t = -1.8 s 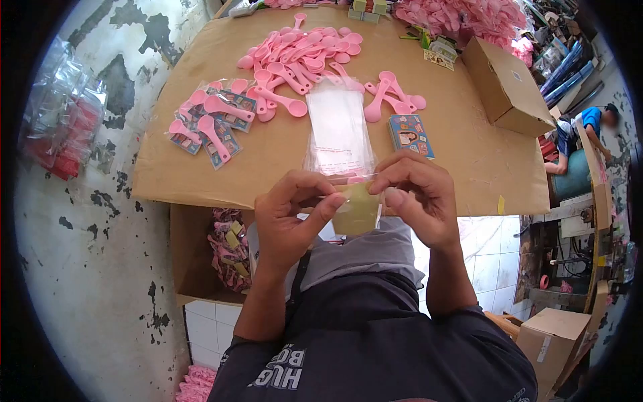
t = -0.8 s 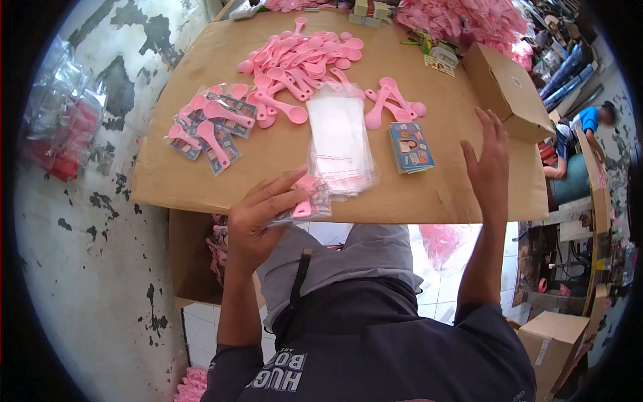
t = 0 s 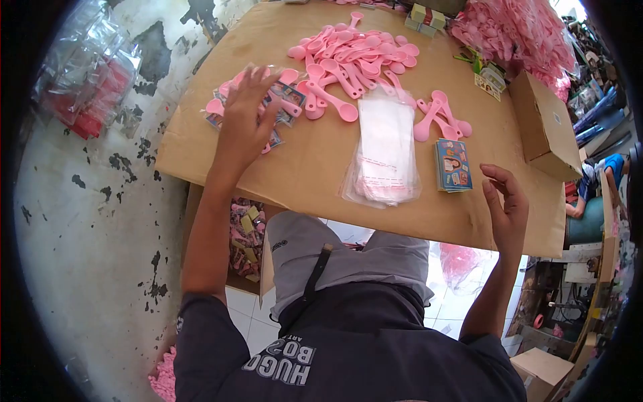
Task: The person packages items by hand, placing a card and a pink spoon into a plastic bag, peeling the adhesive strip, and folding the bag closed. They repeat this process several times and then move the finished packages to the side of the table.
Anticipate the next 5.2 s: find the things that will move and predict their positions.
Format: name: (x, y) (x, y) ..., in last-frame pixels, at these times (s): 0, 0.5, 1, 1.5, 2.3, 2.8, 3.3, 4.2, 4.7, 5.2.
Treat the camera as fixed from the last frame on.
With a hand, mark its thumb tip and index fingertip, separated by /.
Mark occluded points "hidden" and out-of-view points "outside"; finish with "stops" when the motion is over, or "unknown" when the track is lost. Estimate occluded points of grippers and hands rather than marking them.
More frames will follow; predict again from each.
bagged pink spoon with card: (251, 95) (231, 100) (169, 169) hidden hidden hidden hidden hidden hidden hidden
bunch of bagged pink spoons with cards: (256, 107) (230, 113) (172, 179) (234, 224) hidden hidden hidden hidden hidden hidden
left hand: (269, 97)/(276, 72) (248, 95)/(257, 80) (174, 165)/(176, 149) (227, 230)/(225, 224) (382, 246)/(402, 256) (410, 304)/(437, 274) (386, 318)/(404, 300) (385, 309)/(386, 303) (392, 297)/(397, 290) (396, 290)/(400, 286)
right hand: (486, 182)/(486, 167) (481, 184)/(478, 173) (487, 188)/(483, 177) (501, 195)/(499, 180) (349, 289)/(339, 284) (351, 340)/(322, 338) (363, 338)/(335, 324) (374, 350)/(340, 335) (383, 351)/(344, 333) (392, 348)/(351, 331)

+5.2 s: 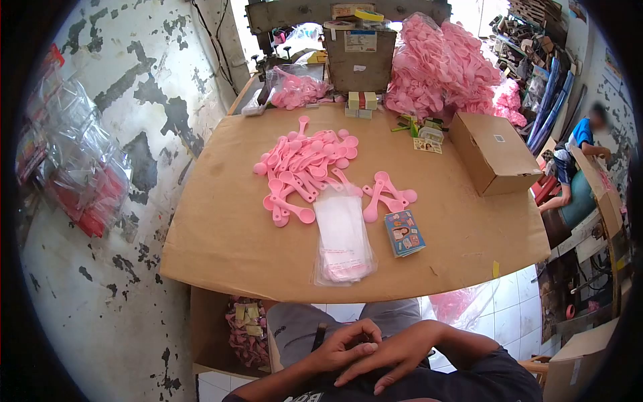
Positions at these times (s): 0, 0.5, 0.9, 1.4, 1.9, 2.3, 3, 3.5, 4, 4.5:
blue picture card: (404, 232) (404, 232) (404, 232) (404, 232) (404, 232) (404, 232) (404, 232) (404, 232) (404, 231) (421, 221)
left hand: (372, 345)/(376, 341) (377, 331)/(384, 323) (382, 333)/(385, 331) (379, 329)/(386, 327) (398, 369)/(439, 359) (444, 363)/(469, 336) (352, 393)/(398, 356) (308, 274)/(315, 278) (327, 224)/(312, 232) (312, 222)/(308, 228)
right hand: (376, 389)/(335, 381) (384, 383)/(339, 373) (387, 382)/(343, 373) (384, 381)/(341, 374) (356, 401)/(320, 401) outside/(296, 400) (378, 401)/(347, 393) (408, 237)/(412, 220) (397, 228)/(418, 229) (417, 220)/(420, 230)

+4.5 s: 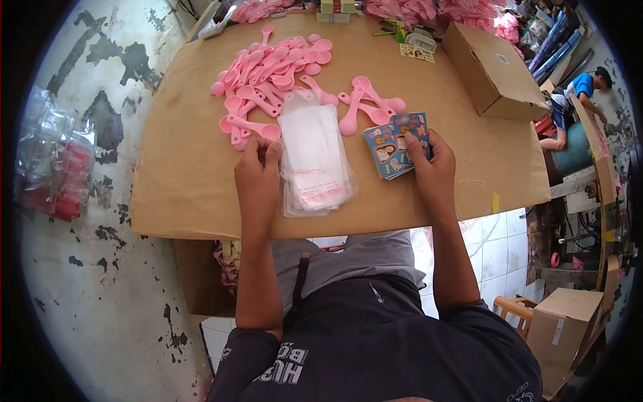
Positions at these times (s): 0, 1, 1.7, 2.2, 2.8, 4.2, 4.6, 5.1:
clear plastic bag: hidden (272, 121) (301, 150) (296, 143) stops
left hand: (276, 140)/(272, 148) (273, 136)/(271, 132) (293, 149)/(296, 153) (292, 147)/(294, 144) (301, 148)/(303, 142) stops

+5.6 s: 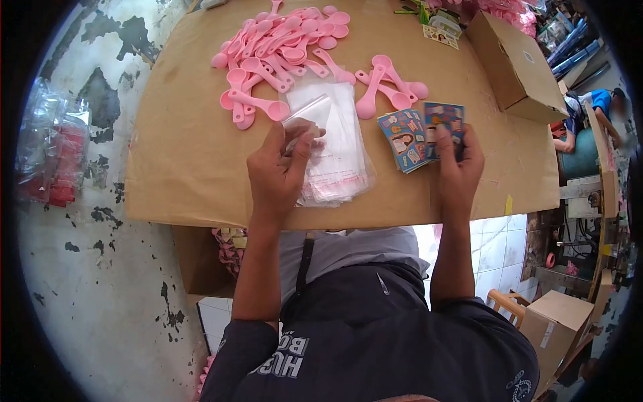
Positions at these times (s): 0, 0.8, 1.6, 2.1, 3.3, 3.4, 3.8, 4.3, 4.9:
clear plastic bag: (307, 123) (269, 120) (303, 152) (320, 158) (320, 178) (321, 182) (318, 177) (305, 173) (322, 187)
blue picture card: (444, 130) (351, 178) (365, 176) (366, 184) (341, 192) (345, 199) (336, 188) (314, 178) (326, 189)
left hand: (309, 131)/(310, 123) (275, 118)/(276, 97) (297, 155)/(299, 116) (323, 168)/(325, 131) (316, 189)/(328, 160) (306, 188)/(334, 160) (304, 184)/(330, 150) (332, 198)/(352, 168) (305, 180)/(327, 142)
right hand: (434, 129)/(435, 133) (356, 184)/(358, 175) (373, 185)/(366, 176) (374, 192)/(369, 181) (355, 196)/(350, 192) (355, 201)/(351, 196) (370, 196)/(369, 191) (355, 195)/(355, 190) (366, 205)/(367, 200)

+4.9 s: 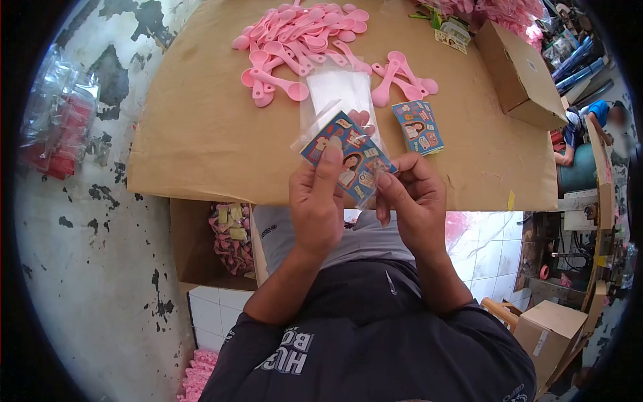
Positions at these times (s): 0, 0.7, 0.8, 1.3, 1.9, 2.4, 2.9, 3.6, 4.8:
clear plastic bag: (344, 155) (327, 150) (335, 173) (332, 163) (267, 137) (255, 173) (251, 139) (303, 113) (381, 133)
blue picture card: (348, 157) (350, 163) (352, 175) (325, 157) (262, 132) (247, 166) (243, 134) (297, 110) (381, 139)
pink plastic spoon: (386, 85) (386, 85) (386, 85) (386, 85) (386, 85) (404, 65) (355, 183) (301, 109) (387, 110)
left hand: (331, 143)/(350, 114) (354, 158)/(348, 114) (327, 141)/(311, 91) (331, 142)/(339, 99) (238, 97)/(259, 83) (226, 142)/(249, 124) (199, 117)/(224, 82) (284, 81)/(312, 67) (378, 109)/(380, 97)
right hand: (385, 174)/(385, 172) (380, 173)/(370, 163) (371, 181)/(363, 175) (349, 179)/(360, 164) (413, 96)/(406, 75) (423, 68)/(412, 50) (379, 203)/(368, 186) (339, 140)/(358, 120) (384, 131)/(403, 79)

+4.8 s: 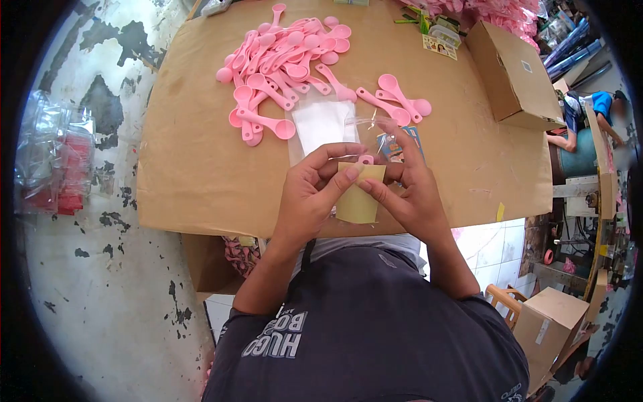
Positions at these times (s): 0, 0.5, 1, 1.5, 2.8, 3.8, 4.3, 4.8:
clear plastic bag: (360, 187) (360, 193) (369, 202) (353, 190) (360, 205) (205, 161) stops
blue picture card: (360, 193) (359, 201) (369, 209) (353, 194) (360, 208) (206, 161) stops
pink plastic spoon: (366, 162) (368, 175) (363, 173) (357, 172) (356, 180) (202, 159) stops
thin adhesive backing strip: (368, 121) (383, 136) (385, 139) (384, 144) hidden hidden hidden hidden
clear plastic bag: hidden hidden hidden hidden hidden (321, 159) (323, 163) (295, 180)
left hand: (357, 164)/(360, 143) (366, 175)/(357, 134) (373, 194)/(367, 148) (351, 172)/(353, 157) (341, 186)/(329, 153) (228, 197)/(227, 175) (295, 192)/(311, 188) (292, 178)/(304, 164)
right hand: (363, 183)/(383, 122) (390, 153)/(397, 128) (394, 145)/(398, 135) (412, 167)/(406, 160) (381, 186)/(384, 154) (345, 181)/(341, 161) (348, 185)/(344, 179) (405, 157)/(425, 146)

